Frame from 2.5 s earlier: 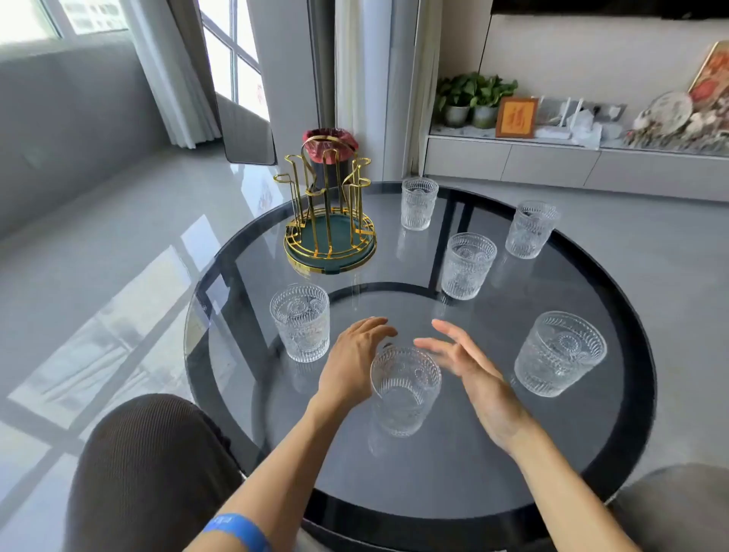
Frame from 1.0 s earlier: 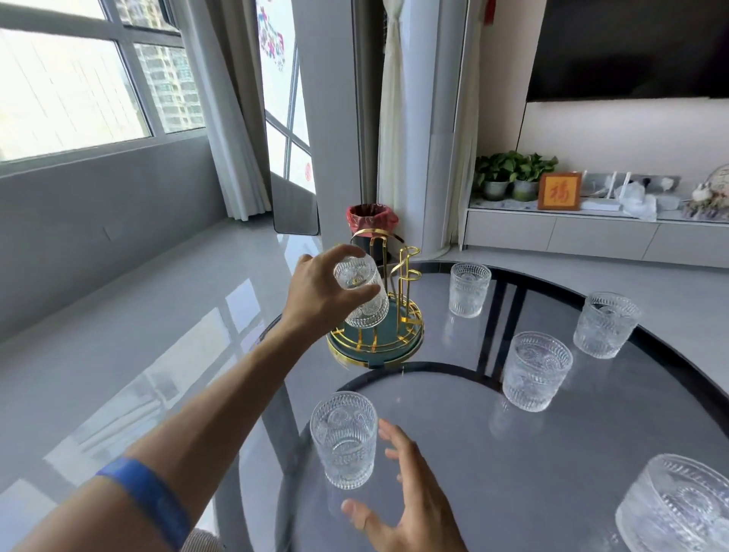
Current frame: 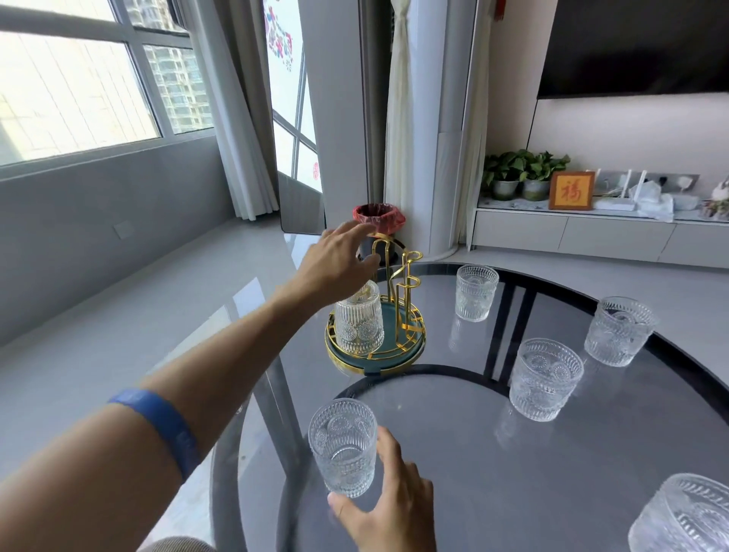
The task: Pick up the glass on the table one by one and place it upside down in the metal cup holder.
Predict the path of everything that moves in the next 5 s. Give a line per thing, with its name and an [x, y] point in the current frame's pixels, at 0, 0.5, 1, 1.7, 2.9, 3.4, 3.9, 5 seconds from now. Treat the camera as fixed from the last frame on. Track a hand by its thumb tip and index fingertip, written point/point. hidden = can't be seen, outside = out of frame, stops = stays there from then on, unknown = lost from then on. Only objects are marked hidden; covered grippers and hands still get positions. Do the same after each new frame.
ribbed clear glass: [344, 447] [393, 422] [444, 283] [408, 308] stops
ribbed clear glass: [543, 379] [543, 379] [543, 379] [543, 379] [486, 342] [344, 269] [306, 263] [321, 294]
left hand: [377, 255]/[375, 226] [371, 262]/[388, 228] [370, 262]/[385, 226] [372, 258]/[384, 225] [467, 366]/[457, 345] [323, 258]/[318, 246] [320, 262]/[295, 237] [325, 309]/[302, 261]
right hand: [321, 503]/[369, 416] [361, 468]/[395, 406] [420, 271]/[459, 250] [395, 304]/[404, 288] [493, 344]/[506, 327] [409, 273]/[414, 272] [381, 260]/[371, 239] [389, 281]/[387, 231]

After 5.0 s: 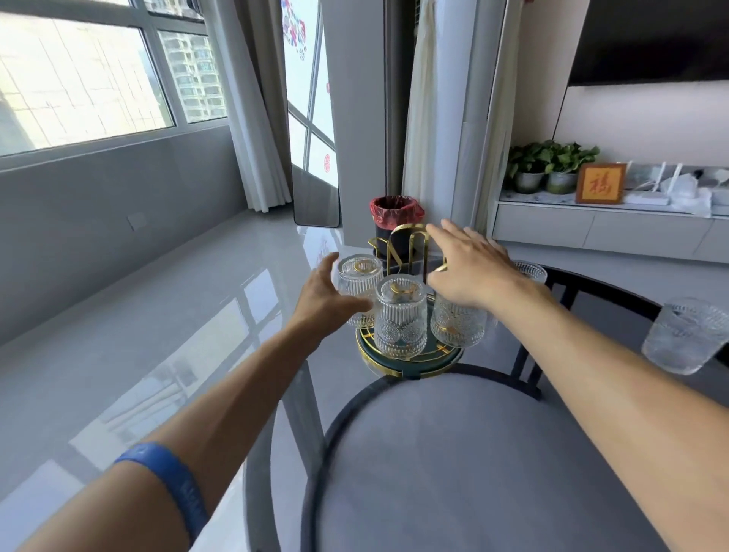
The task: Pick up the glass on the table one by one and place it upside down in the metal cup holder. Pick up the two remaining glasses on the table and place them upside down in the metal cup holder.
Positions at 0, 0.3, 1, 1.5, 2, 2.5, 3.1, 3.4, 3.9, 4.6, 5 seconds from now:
ribbed clear glass: outside outside outside [558, 396] [466, 268] [358, 201] [372, 233] [375, 251] [382, 254] stops
left hand: [363, 306]/[336, 253] [459, 366]/[452, 274] [626, 496]/[611, 390] [536, 344]/[512, 332] [446, 221]/[440, 239] [372, 184]/[332, 168] [392, 228]/[361, 208] [386, 255]/[372, 240] [376, 223]/[369, 181] [600, 446]/[566, 391] [602, 436]/[567, 382]
right hand: [437, 275]/[433, 220] [509, 391]/[516, 326] outside [567, 372]/[545, 360] [472, 233]/[459, 240] [407, 248]/[414, 223] [407, 252]/[415, 221] [412, 258]/[416, 221] [422, 266]/[425, 218] [643, 414]/[688, 379] [655, 351]/outside

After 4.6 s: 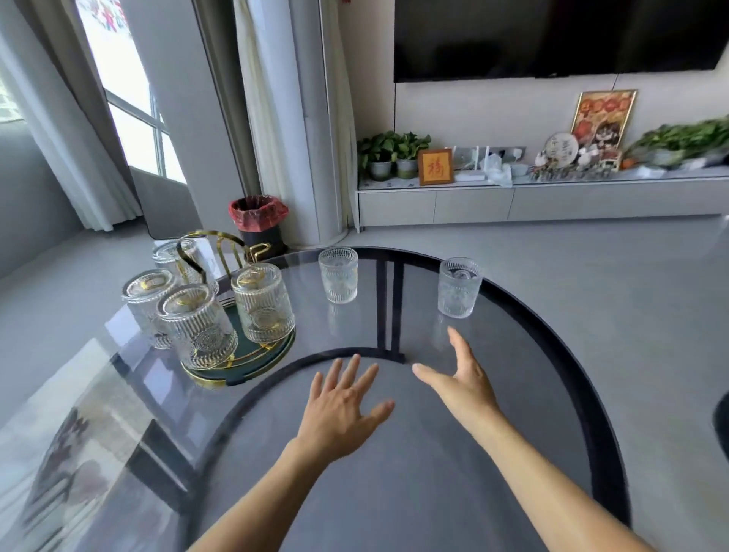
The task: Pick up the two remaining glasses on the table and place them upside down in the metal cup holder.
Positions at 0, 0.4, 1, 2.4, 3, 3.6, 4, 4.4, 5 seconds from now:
ribbed clear glass: [459, 287] [459, 287] [429, 310] [226, 228] [227, 262] [231, 257] stops
ribbed clear glass: [338, 274] [338, 274] [338, 274] [338, 274] [338, 274] [338, 274] [338, 274] [338, 274] [352, 307]
left hand: [391, 395]/[372, 355] [393, 386]/[375, 347] [379, 383]/[370, 357] [177, 235]/[197, 224] [176, 234]/[200, 224] [337, 357]/[341, 324] [350, 374]/[346, 339] [349, 372]/[345, 339] [346, 373]/[341, 346]
right hand: [416, 360]/[450, 322] [437, 304]/[493, 287] [405, 314]/[420, 298] [221, 244]/[221, 211] [216, 248]/[227, 239] [360, 328]/[361, 323] [342, 342]/[367, 302] [324, 289]/[363, 263] [344, 321]/[364, 305]

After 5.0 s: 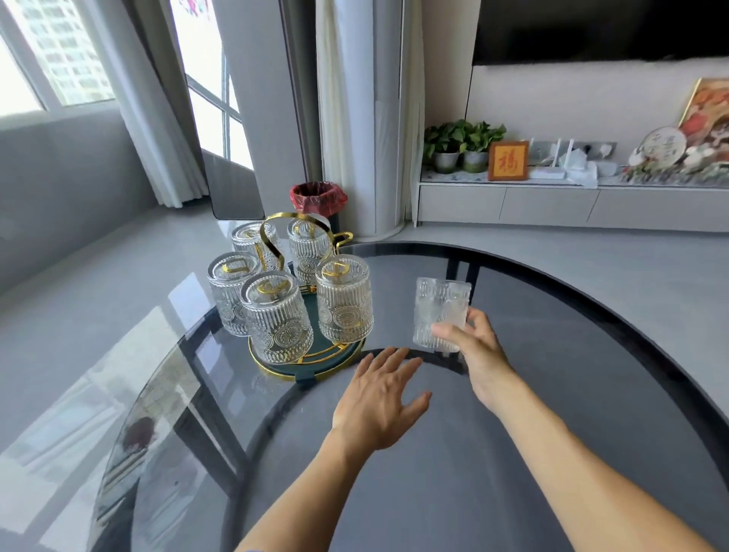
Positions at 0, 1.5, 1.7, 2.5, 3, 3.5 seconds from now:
ribbed clear glass: [440, 315] [362, 206] [353, 215] [344, 247] [331, 244] [331, 244]
left hand: [429, 390]/[419, 357] [294, 243]/[295, 212] [291, 242]/[294, 211] [291, 248]/[293, 210] [293, 311]/[270, 272] [267, 313]/[236, 271]
right hand: [432, 331]/[450, 314] [348, 201]/[372, 175] [342, 221]/[354, 191] [348, 260]/[335, 237] [326, 294]/[336, 247] [340, 314]/[334, 267]

